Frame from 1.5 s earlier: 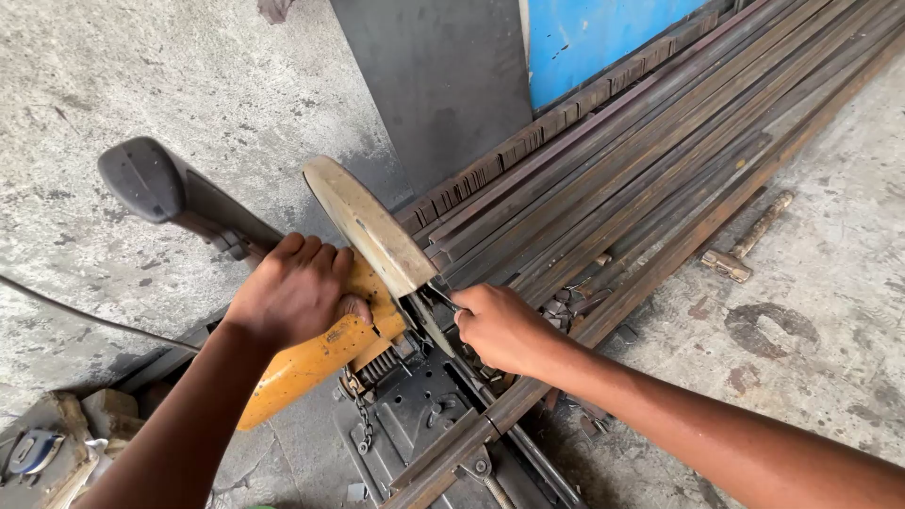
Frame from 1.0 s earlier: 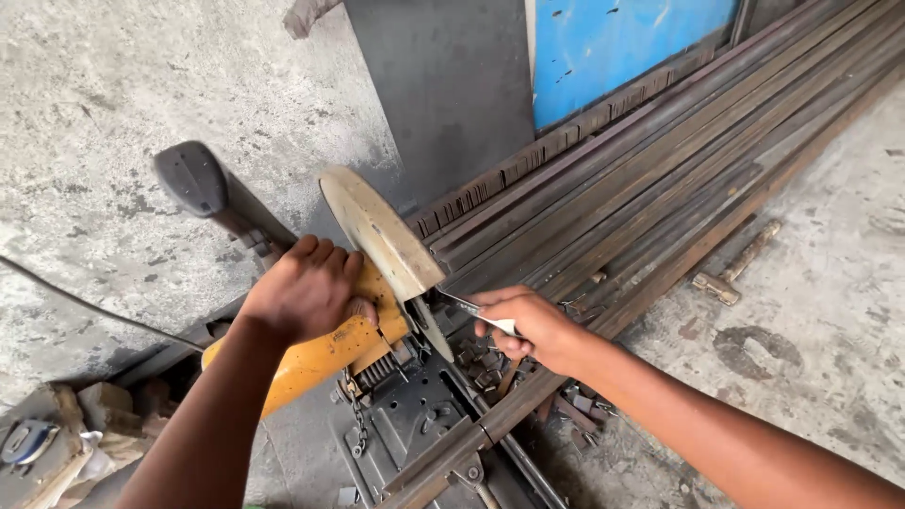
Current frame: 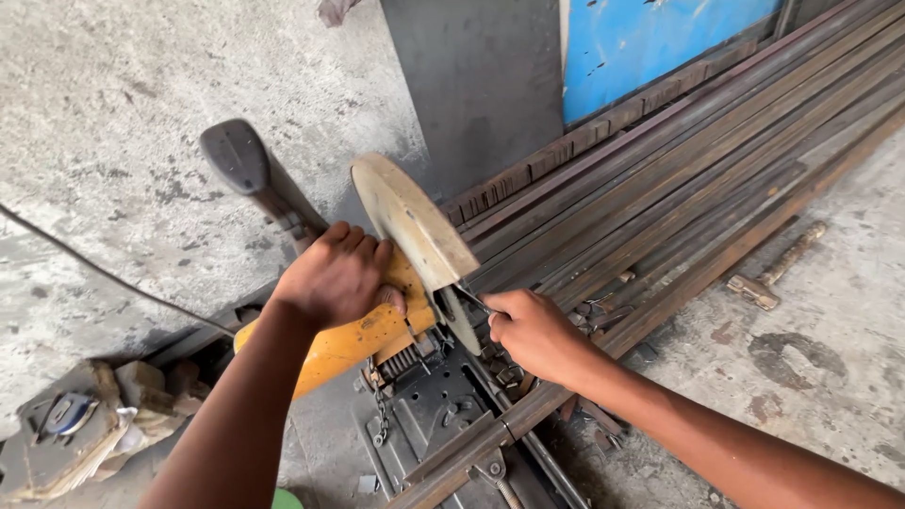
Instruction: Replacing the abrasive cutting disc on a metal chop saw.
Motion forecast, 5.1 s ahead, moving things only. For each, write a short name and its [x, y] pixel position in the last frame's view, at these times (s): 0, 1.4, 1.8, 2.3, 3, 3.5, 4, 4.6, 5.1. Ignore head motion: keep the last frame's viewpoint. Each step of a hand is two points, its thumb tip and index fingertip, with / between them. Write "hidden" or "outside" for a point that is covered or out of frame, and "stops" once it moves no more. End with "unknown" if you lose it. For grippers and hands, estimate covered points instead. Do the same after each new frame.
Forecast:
silver open-end wrench: [481, 304] [481, 341] hidden hidden [455, 308] [498, 339] [514, 253] [471, 253] [478, 258]
yellow chop saw: [379, 318] [364, 317] [378, 312] [387, 314] [383, 311] [400, 309] [388, 313] [382, 310] [379, 311]
left hand: [396, 278]/[370, 248] [399, 297]/[359, 252] [401, 284]/[363, 256] [412, 293]/[363, 267] [406, 292]/[377, 233] [404, 280]/[386, 234] [408, 303]/[381, 238] [409, 297]/[372, 241] [408, 295]/[370, 240]
right hand: [493, 319]/[483, 298] [487, 310]/[489, 355] [479, 300]/[474, 334] [482, 287]/[472, 284] [459, 302]/[454, 304] [513, 324]/[526, 350] [517, 220]/[524, 229] [463, 219]/[476, 233] [464, 250]/[467, 248]

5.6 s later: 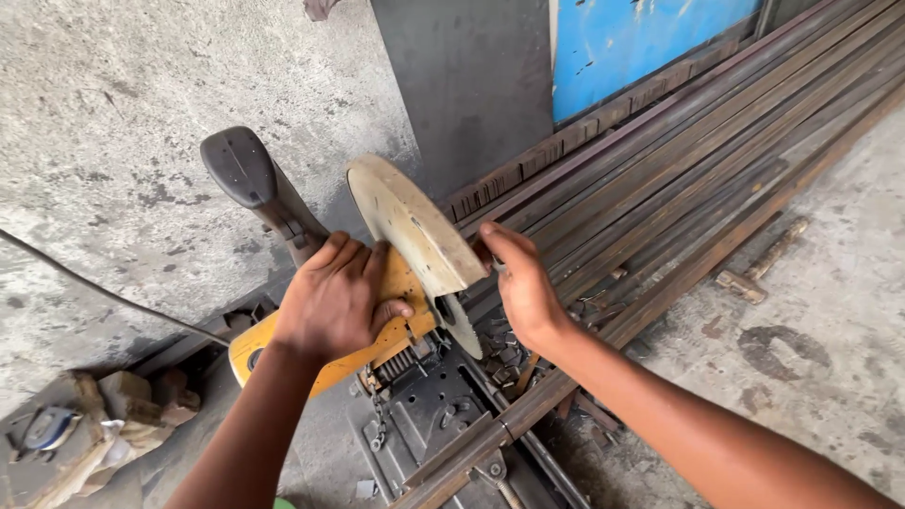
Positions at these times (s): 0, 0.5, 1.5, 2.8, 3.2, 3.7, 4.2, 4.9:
silver open-end wrench: [495, 263] hidden hidden hidden hidden hidden [491, 263] [547, 378]
yellow chop saw: [382, 314] [400, 313] [419, 343] [405, 335] [401, 341] [425, 333] [397, 329] [403, 313]
left hand: [415, 305]/[373, 236] [408, 302]/[419, 287] [236, 62]/[286, 54] [224, 54]/[276, 59] [227, 62]/[277, 69] [414, 261]/[413, 229] [414, 304]/[383, 249] [426, 299]/[391, 238]
right hand: [487, 231]/[481, 261] [487, 233]/[492, 264] [480, 236]/[476, 270] [489, 240]/[484, 272] [488, 236]/[491, 271] [486, 235]/[495, 275] [488, 225]/[492, 252] [555, 389]/[535, 399]

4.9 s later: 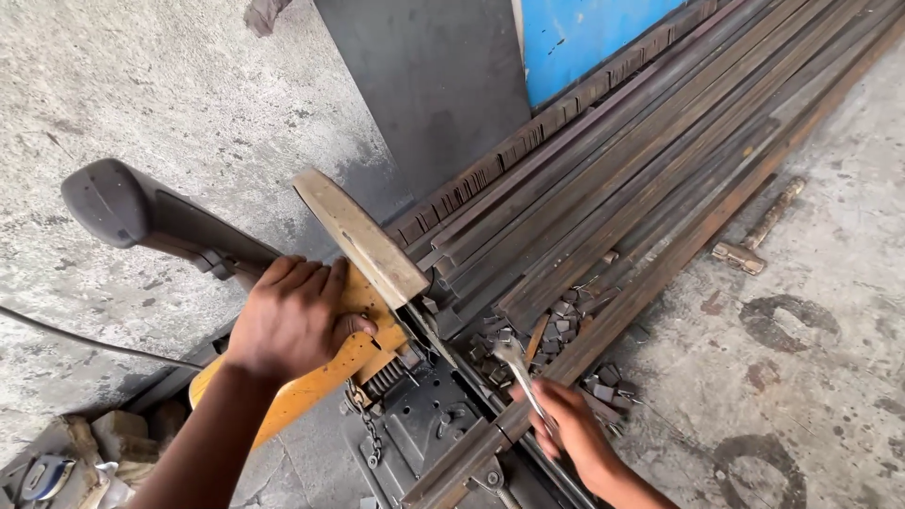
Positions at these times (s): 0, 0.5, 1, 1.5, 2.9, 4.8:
silver open-end wrench: [526, 385] [445, 334] [440, 331] [450, 337] hidden [446, 350]
yellow chop saw: [353, 336] [358, 342] [360, 337] [358, 336] [321, 321] hidden
left hand: [378, 320]/[338, 258] [380, 325]/[340, 262] [383, 324]/[344, 261] [383, 325]/[340, 261] [331, 321]/[328, 296] unknown
right hand: [534, 395]/[516, 408] [449, 342]/[443, 320] [440, 338]/[433, 316] [462, 360]/[451, 328] [468, 302]/[457, 320] [487, 303]/[476, 314]

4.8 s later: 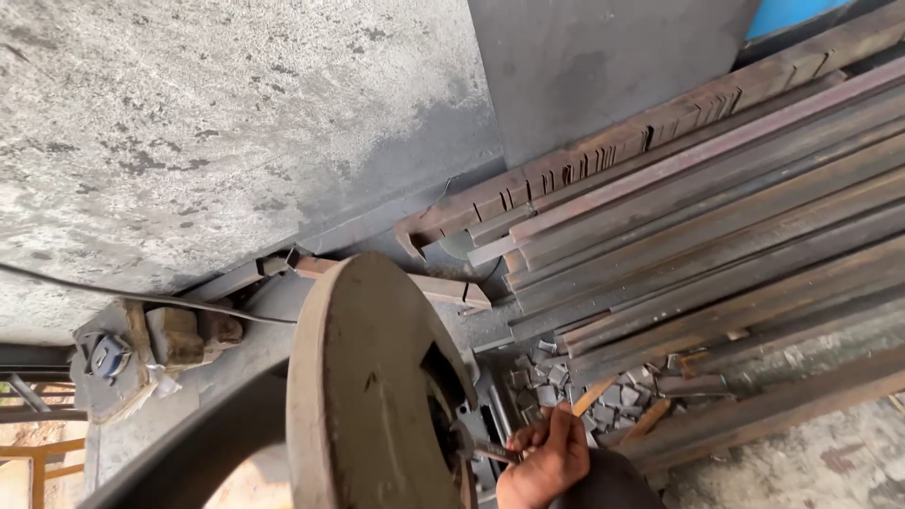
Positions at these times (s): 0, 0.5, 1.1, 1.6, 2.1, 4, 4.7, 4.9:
silver open-end wrench: [495, 452] [481, 413] [393, 395] [404, 369] outside outside hidden hidden
yellow chop saw: hidden hidden [302, 499] outside outside [336, 465] stops
right hand: [567, 405]/[546, 414] [541, 364]/[522, 370] [518, 266]/[477, 263] [471, 238]/[407, 276] outside outside outside outside

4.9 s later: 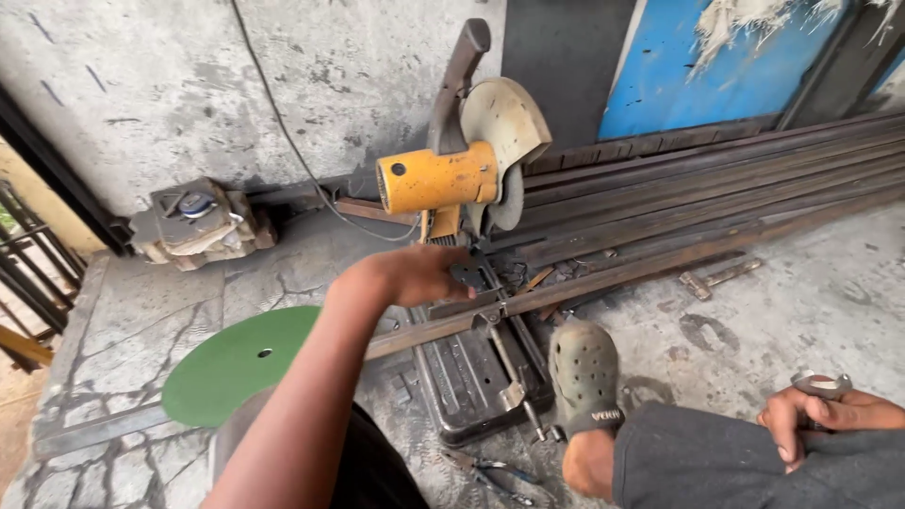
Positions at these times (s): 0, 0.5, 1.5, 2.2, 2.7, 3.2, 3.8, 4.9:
silver open-end wrench: [823, 387] [670, 331] hidden hidden [497, 166] stops
yellow chop saw: [455, 178] [455, 178] [471, 160] stops
left hand: [469, 302]/[465, 265] [484, 253]/[478, 225] [474, 128]/[436, 84] [471, 128]/[433, 96] [466, 124]/[432, 116] [466, 124]/[433, 125] stops
right hand: [815, 401]/[801, 451] [680, 358]/[660, 391] [528, 158]/[519, 164] [530, 177]/[524, 169] [532, 184]/[524, 171] [531, 174]/[523, 169] [529, 168]/[522, 172] [531, 182]/[527, 165]

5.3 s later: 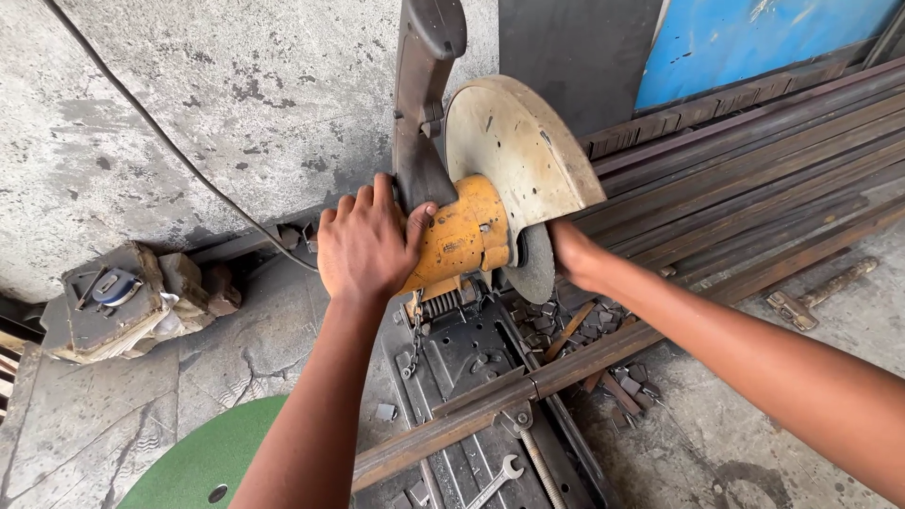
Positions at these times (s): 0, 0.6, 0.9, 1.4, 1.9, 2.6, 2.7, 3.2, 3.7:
worn grey cutting disc: [532, 262] [532, 262] [532, 262] [532, 262] [532, 262] [538, 256] [542, 252] [540, 258] [564, 289]
round metal flange: hidden hidden hidden [596, 322] [491, 467] [506, 459] stops
left hand: [432, 202]/[383, 210] [433, 201]/[385, 206] [432, 200]/[384, 207] [433, 201]/[385, 204] [429, 206]/[382, 206] [431, 198]/[385, 186] [432, 199]/[387, 197] stops
right hand: [534, 211]/[514, 222] [540, 213]/[519, 213] [543, 219]/[518, 225] [608, 305]/[587, 308] [515, 470]/[488, 457] [538, 284]/[564, 218] [537, 279]/[551, 243] [544, 275]/[541, 261] [593, 323]/[602, 299]

